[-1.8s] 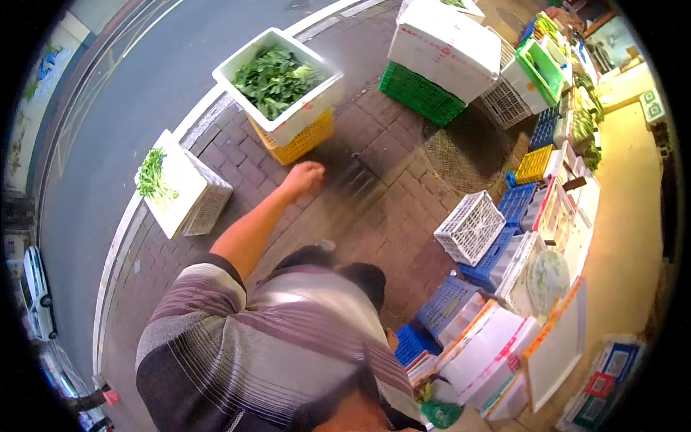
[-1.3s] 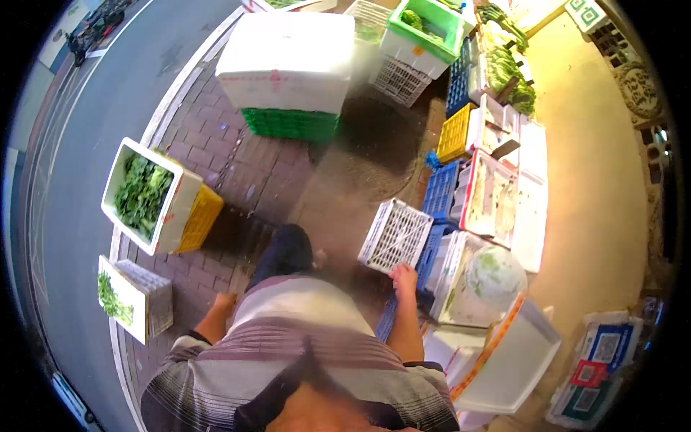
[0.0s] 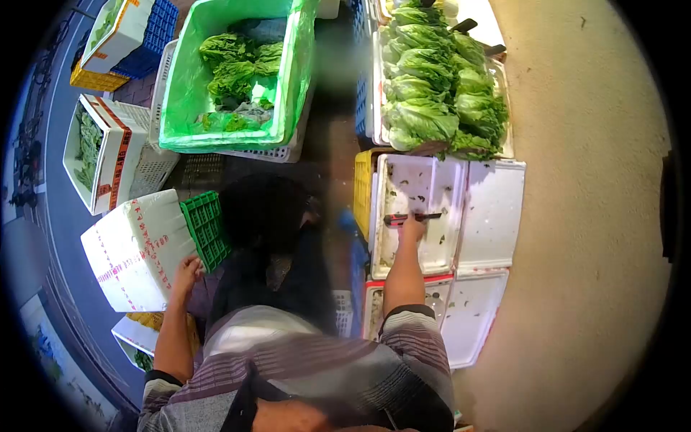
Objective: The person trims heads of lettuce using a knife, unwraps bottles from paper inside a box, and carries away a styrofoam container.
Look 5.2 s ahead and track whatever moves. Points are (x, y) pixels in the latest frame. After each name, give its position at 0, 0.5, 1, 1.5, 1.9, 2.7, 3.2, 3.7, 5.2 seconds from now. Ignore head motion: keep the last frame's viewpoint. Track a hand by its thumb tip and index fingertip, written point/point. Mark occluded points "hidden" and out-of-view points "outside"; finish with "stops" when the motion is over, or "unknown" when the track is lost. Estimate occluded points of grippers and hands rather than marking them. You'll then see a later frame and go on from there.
knife with red and black handle: (413, 218) (386, 242) (315, 195) (279, 163) (155, 10) hidden hidden hidden (389, 64)
head of green lettuce: (232, 82) (232, 82) (220, 72) (227, 70) (181, 70) (117, 115) (110, 135) (108, 152) (425, 88)
left hand: (196, 260)/(199, 260) (198, 171)/(203, 173) (224, 74)/(205, 74) (227, 70)/(217, 71) (161, 78)/(170, 74) (104, 126)/(111, 117) (98, 147)/(104, 141) (97, 163)/(105, 157) (199, 74)/(202, 83)
right hand: (411, 212)/(416, 219) (399, 236)/(402, 239) (331, 215)/(337, 213) (297, 183)/(301, 185) (230, 55)/(235, 56) (106, 84)/(116, 80) (104, 106)/(112, 104) (101, 108)/(109, 110) (426, 87)/(414, 98)

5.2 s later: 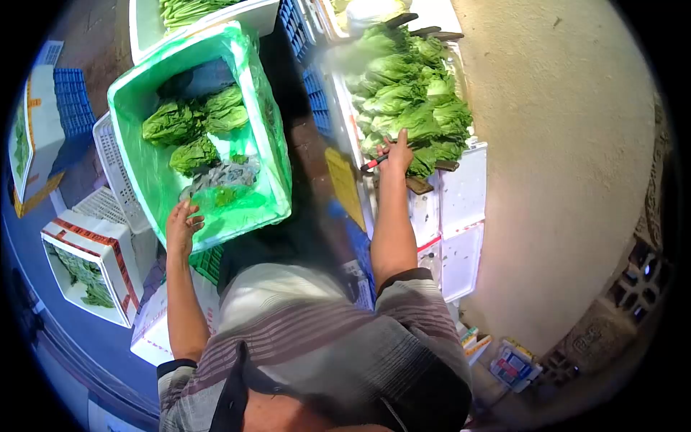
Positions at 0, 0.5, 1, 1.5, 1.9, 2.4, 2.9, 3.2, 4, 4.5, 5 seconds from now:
knife with red and black handle: (387, 157) (327, 184) (325, 196) (322, 196) (243, 203) (131, 258) (125, 267) (124, 270) (119, 278) (118, 280) (126, 281)
head of green lettuce: (402, 127) (396, 147) stops
head of green lettuce: (194, 157) (194, 157) (200, 154) (206, 160) (164, 175) (125, 235) (128, 248) (130, 257) (127, 265) (124, 265) (116, 275)
left hand: (186, 201)/(189, 200) (189, 191)/(193, 191) (187, 154)/(173, 148) (203, 171)/(192, 161) (141, 181)/(151, 171) (112, 258)/(114, 241) (118, 270)/(117, 256) (121, 279)/(119, 264) (121, 286)/(117, 271) (119, 290)/(116, 275) (113, 302)/(105, 281)
right hand: (404, 130)/(392, 138) (322, 165)/(322, 165) (314, 186)/(317, 183) (310, 188)/(312, 183) (230, 183)/(229, 181) (131, 265)/(117, 240) (128, 271)/(114, 258) (127, 273)/(114, 266) (120, 279)/(110, 273) (119, 279)/(107, 272) (117, 285)/(121, 280)

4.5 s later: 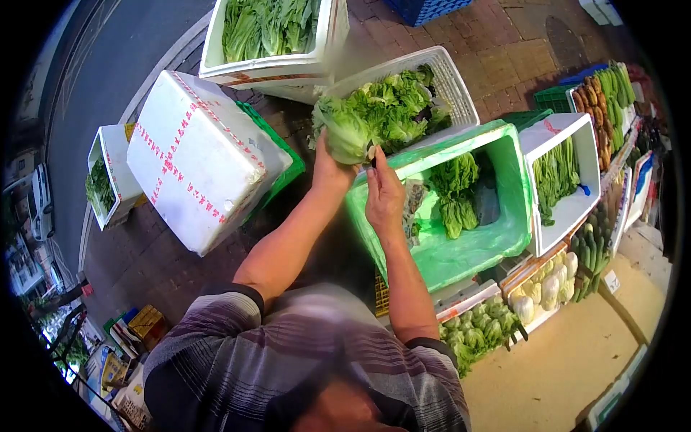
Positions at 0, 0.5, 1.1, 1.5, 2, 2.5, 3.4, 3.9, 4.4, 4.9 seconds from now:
knife with red and black handle: (374, 164) (379, 186) (363, 190) (374, 196) (386, 193) (407, 228) (431, 293) (430, 286) (446, 313) (435, 390)
head of green lettuce: (345, 131) (344, 125) (330, 144) (334, 143) (336, 136) (417, 198) (476, 281) (473, 282) (495, 322) (470, 402)
loose lettuce leaf: hidden hidden hidden hidden hidden hidden hidden (454, 244) (437, 129) hidden
left hand: (325, 129)/(343, 123) (319, 126)/(348, 113) (313, 137)/(347, 130) (318, 138)/(337, 127) (326, 120)/(343, 116) (386, 163)/(389, 162) (443, 263)/(439, 260) (444, 254)/(441, 253) (421, 142)/(418, 129) (429, 196)/(420, 191)
right hand: (376, 167)/(385, 145) (370, 164)/(369, 165) (355, 186)/(359, 188) (366, 185)/(367, 184) (400, 163)/(402, 157) (414, 209)/(412, 198) (449, 279)/(450, 277) (452, 276)/(452, 271) (467, 309)/(469, 302) (451, 393)/(448, 391)

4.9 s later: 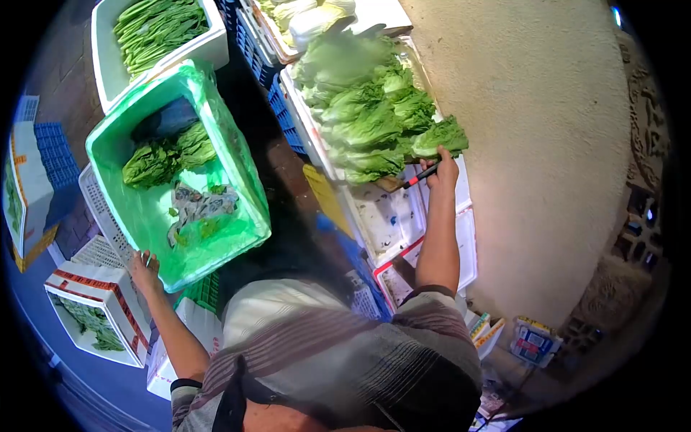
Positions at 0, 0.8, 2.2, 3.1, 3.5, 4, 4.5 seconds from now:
knife with red and black handle: (425, 173) (424, 145) (216, 232) (130, 310) (130, 310) (134, 312) (131, 316)
head of green lettuce: (441, 138) (414, 118) (420, 124) stops
head of green lettuce: (151, 165) (151, 165) (144, 200) (121, 282) (126, 282) (131, 288) (135, 294)
left hand: (134, 253)/(140, 250) (162, 230)/(167, 230) (128, 220)/(141, 209) (118, 306)/(117, 293) (121, 305)/(123, 292) (125, 309)/(129, 299) (130, 317)/(131, 308)
right hand: (438, 146)/(435, 148) (427, 129)/(425, 131) (198, 212)/(198, 208) (132, 314)/(114, 299) (134, 312)/(115, 300) (138, 314)/(122, 304) (135, 315)/(123, 314)

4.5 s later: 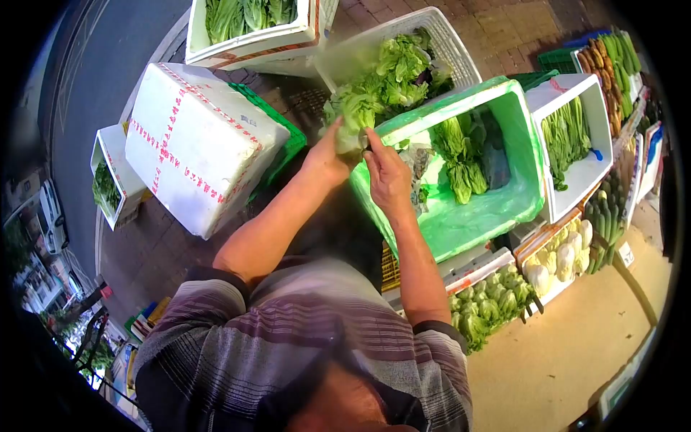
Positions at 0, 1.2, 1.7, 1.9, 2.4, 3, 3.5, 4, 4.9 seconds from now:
knife with red and black handle: (368, 148) (389, 195) (400, 207) (392, 225) (402, 251) (481, 334) (483, 324) (484, 352) (442, 296)
head of green lettuce: (351, 114) (359, 143) (377, 163) (397, 175) (407, 202) (496, 326) (479, 324) stops
head of green lettuce: (449, 139) (449, 139) (449, 139) (449, 139) (449, 139) (449, 139) (449, 139) (449, 139) (438, 148)
left hand: (340, 119)/(350, 121) (343, 159)/(365, 136) (358, 182)/(374, 153) (382, 192)/(395, 167) (419, 204)/(419, 181) (457, 214)/(449, 203) (438, 207)/(423, 198) (451, 177)/(446, 163) (435, 148)/(447, 139)
right hand: (370, 157)/(371, 133) (378, 185)/(377, 175) (397, 194)/(395, 188) (416, 199)/(405, 193) (439, 223)/(427, 211) (497, 343)/(498, 335) (501, 330)/(496, 327) (496, 356)/(495, 352) (450, 281)/(449, 277)

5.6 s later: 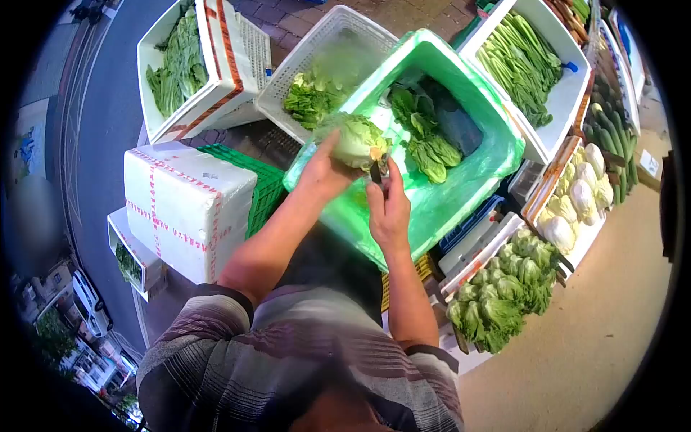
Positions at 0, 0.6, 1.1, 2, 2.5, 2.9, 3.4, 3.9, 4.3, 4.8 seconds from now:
knife with red and black handle: (378, 177) (322, 172) (305, 171) (288, 174) (279, 184) (251, 207) (278, 201) (285, 204) (296, 165) (390, 217)
head of green lettuce: (352, 140) (302, 141) (288, 141) (248, 150) (246, 153) (249, 159) (269, 158) (271, 167) (290, 178) (324, 191)
left hand: (337, 129)/(356, 130) (282, 139)/(300, 132) (267, 141)/(283, 133) (221, 154)/(239, 142) (207, 170)/(234, 149) (215, 159)/(246, 147) (238, 153)/(270, 143) (238, 163)/(267, 151) (265, 161)/(292, 156) (308, 171)/(340, 181)
right hand: (374, 187)/(392, 165) (314, 179)/(332, 150) (297, 180)/(315, 152) (276, 137)/(275, 139) (255, 170)/(267, 157) (249, 211)/(252, 185) (273, 203)/(278, 194) (282, 208)/(284, 199) (289, 171)/(294, 158) (392, 174)/(391, 172)

